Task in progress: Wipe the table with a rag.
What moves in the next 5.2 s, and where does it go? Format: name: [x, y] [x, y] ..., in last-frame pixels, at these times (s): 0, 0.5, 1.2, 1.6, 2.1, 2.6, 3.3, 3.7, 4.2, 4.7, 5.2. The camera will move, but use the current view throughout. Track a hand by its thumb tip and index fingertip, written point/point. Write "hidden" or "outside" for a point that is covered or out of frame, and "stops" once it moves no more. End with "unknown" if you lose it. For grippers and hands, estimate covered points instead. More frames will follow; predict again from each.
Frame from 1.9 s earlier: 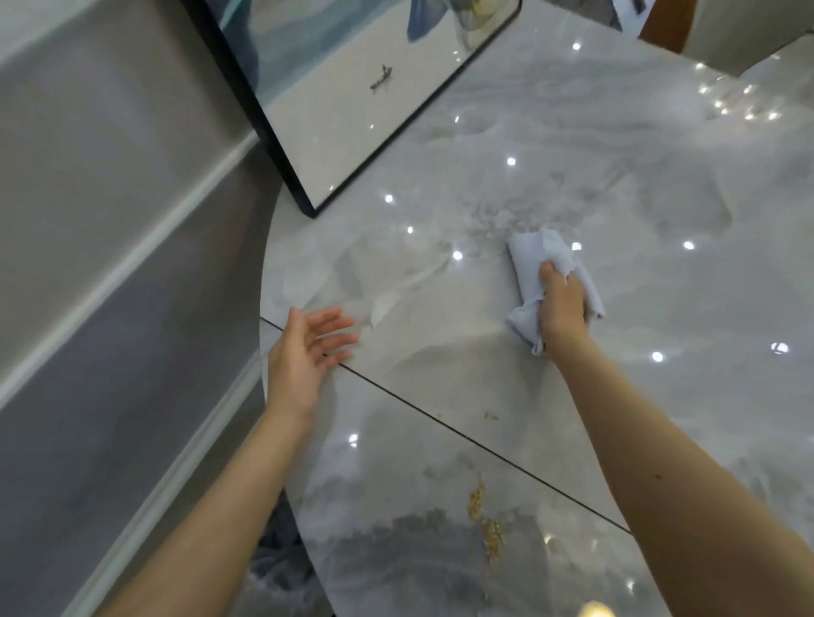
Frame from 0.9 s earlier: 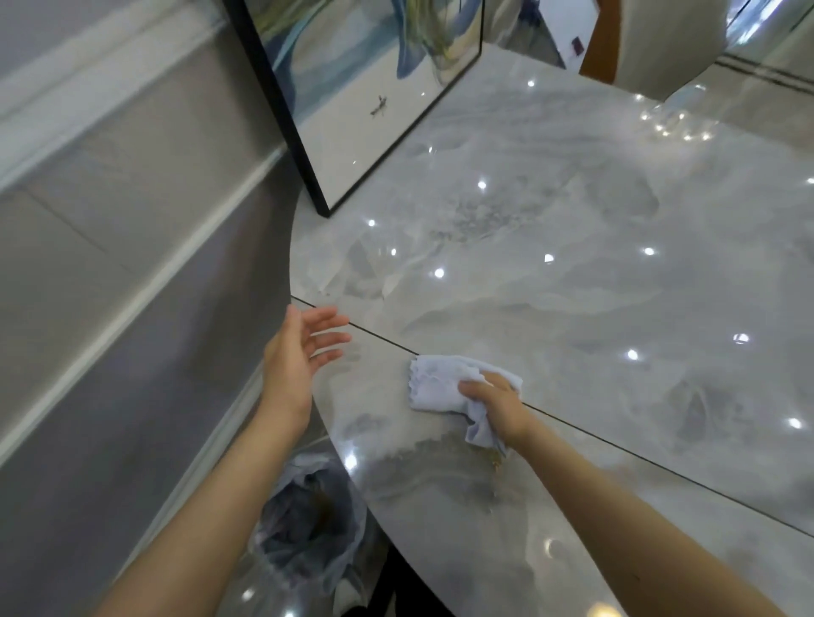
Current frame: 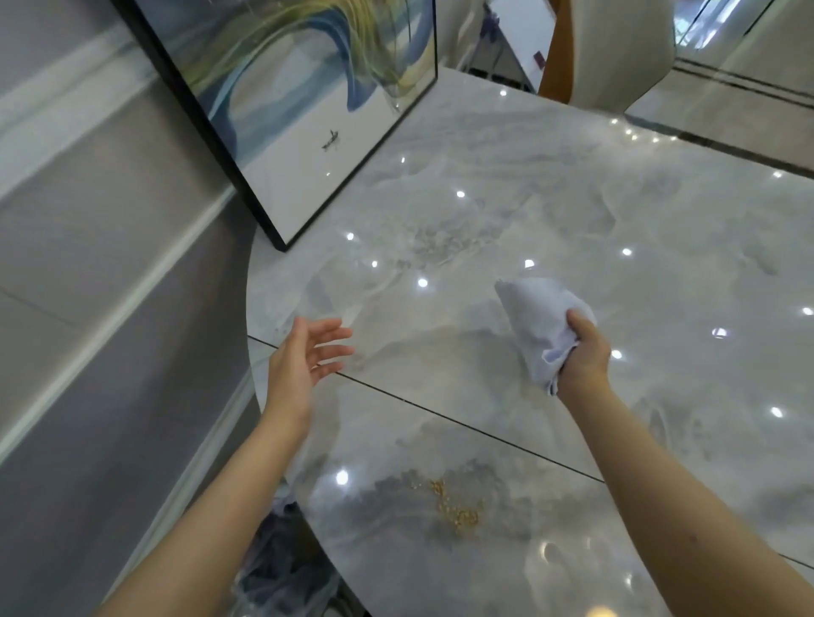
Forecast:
pale blue rag: [543, 326] [444, 355] [428, 492] [581, 377] [534, 370] [501, 466] [584, 592] outside [610, 604] [469, 519] [386, 462]
yellow crumbs: [452, 506] [452, 506] [452, 506] [452, 506] [452, 506] [452, 506] [452, 506] [452, 506] [452, 506] [445, 515] [371, 477]
left hand: [298, 316]/[341, 323] [293, 324]/[332, 329] [299, 354]/[345, 362] [346, 333]/[388, 344] [342, 313]/[380, 323] [339, 324]/[388, 339] [403, 461]/[448, 482] [558, 468]/[595, 501] [395, 448]/[440, 468] [204, 488]/[257, 489] [74, 562]/[135, 553]
right hand: [565, 313]/[545, 311] [438, 346]/[434, 342] [435, 465]/[429, 475] [619, 367]/[599, 358] [551, 359]/[535, 364] [505, 447]/[499, 457] [622, 585]/[598, 574] outside outside/[610, 595] [467, 527]/[465, 511] [386, 472]/[387, 465]

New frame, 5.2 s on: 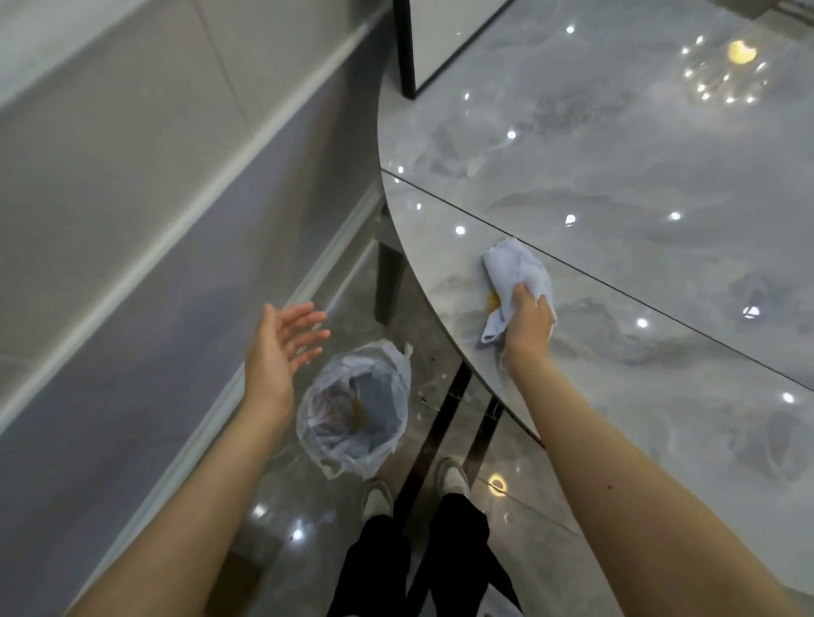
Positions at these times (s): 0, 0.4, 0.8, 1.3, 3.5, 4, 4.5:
pale blue rag: [515, 282] [589, 256] [428, 297] [372, 379] [346, 389] [419, 284] [606, 222]
trash bin with white bag liner: [356, 410] [356, 410] [356, 410] [356, 410] hidden [329, 399] [376, 375]
left hand: [267, 304]/[312, 309] [262, 285]/[315, 288] [235, 345]/[283, 338] [336, 423]/[332, 390] unknown
right hand: [520, 286]/[510, 290] [618, 252]/[592, 263] [472, 279]/[443, 268] [395, 355]/[377, 355] [355, 366]/[343, 369] [452, 261]/[425, 262] [625, 210]/[614, 212]

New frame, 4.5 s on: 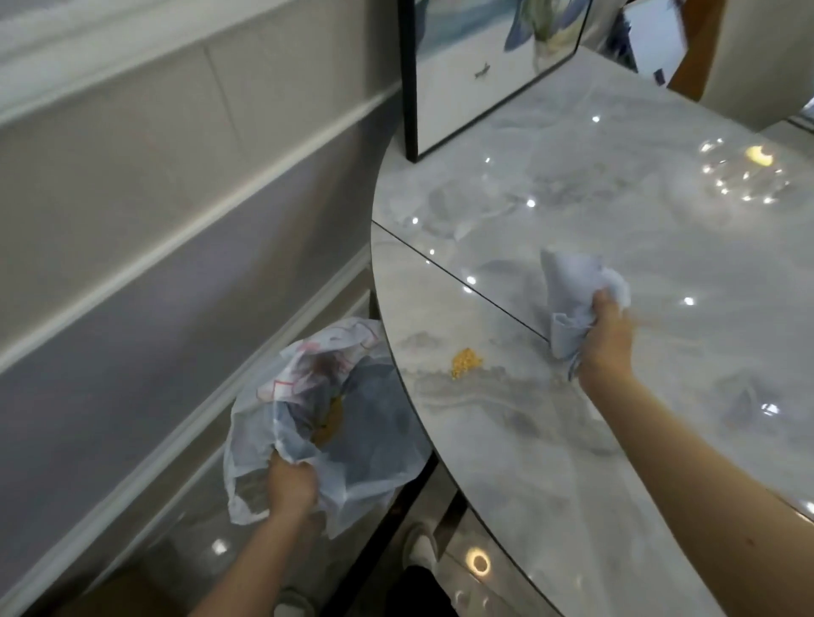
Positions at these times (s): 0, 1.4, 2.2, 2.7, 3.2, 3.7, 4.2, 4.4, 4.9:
pale blue rag: [576, 300] [347, 455] [334, 438] [366, 429] [360, 425] [339, 431] [299, 446] [301, 448] [301, 455]
trash bin with white bag liner: [337, 422] [323, 452] [302, 465] [319, 454] [328, 447] [331, 437] stops
left hand: [303, 461]/[299, 453] [274, 506]/[269, 490] [257, 515]/[255, 510] [288, 500]/[282, 493] [298, 485]/[291, 478] [308, 473]/[277, 449] [282, 442]/[286, 442] [284, 441]/[293, 442] [284, 447]/[300, 438]
right hand: [595, 291]/[586, 291] [356, 436]/[362, 433] [350, 427]/[346, 452] [374, 421]/[385, 426] [367, 418]/[374, 421] [346, 423]/[351, 427] [342, 400]/[319, 414] [304, 416]/[301, 403] [299, 433]/[317, 429]

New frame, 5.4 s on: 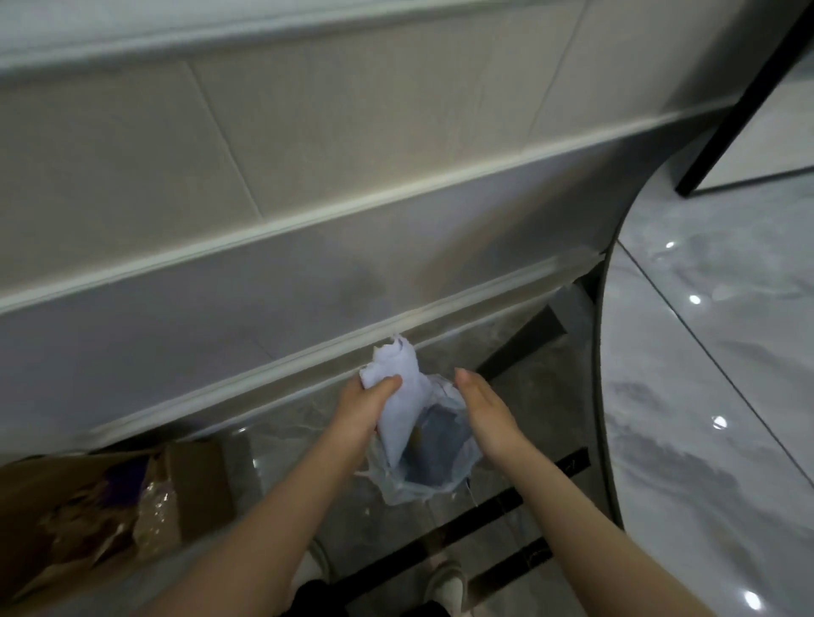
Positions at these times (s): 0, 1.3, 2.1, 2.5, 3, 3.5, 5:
pale blue rag: [397, 392] outside hidden hidden hidden hidden hidden

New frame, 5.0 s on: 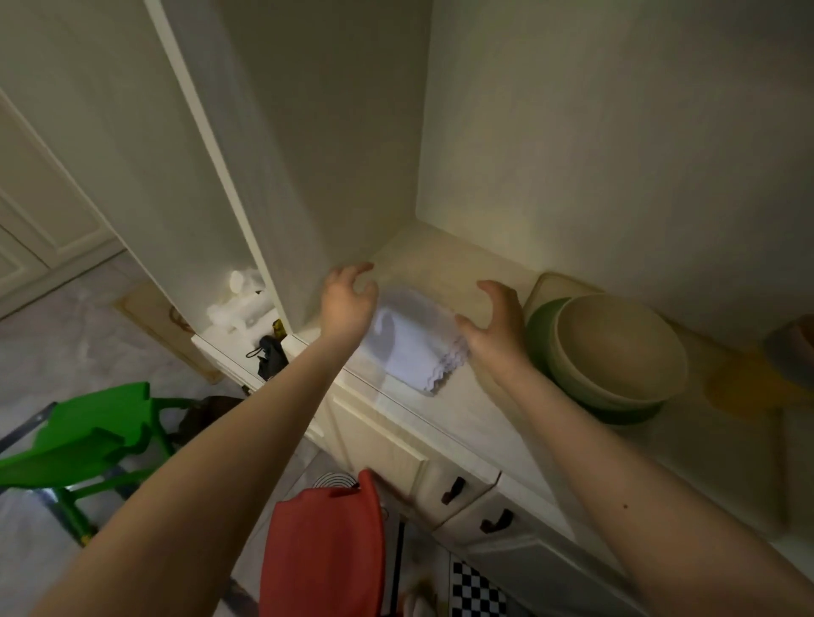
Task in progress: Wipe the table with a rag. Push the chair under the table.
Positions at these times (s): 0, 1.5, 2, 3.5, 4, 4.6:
left hand: [369, 282]/[373, 269] outside unknown
right hand: [458, 314]/[475, 282] outside outside outside unknown

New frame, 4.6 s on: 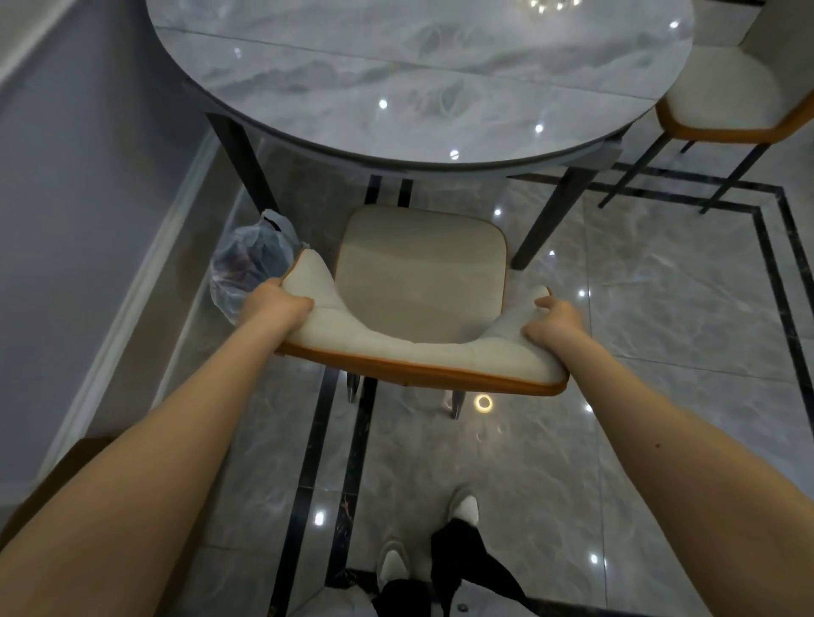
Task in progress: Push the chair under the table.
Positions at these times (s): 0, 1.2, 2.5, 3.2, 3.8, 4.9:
cream and orange dining chair: [417, 321] [450, 169] hidden hidden hidden hidden
left hand: [309, 299]/[279, 280] [342, 177]/[316, 171] outside/[810, 114] outside outside outside
right hand: [526, 327]/[537, 298] [536, 182]/[543, 168] outside outside outside outside

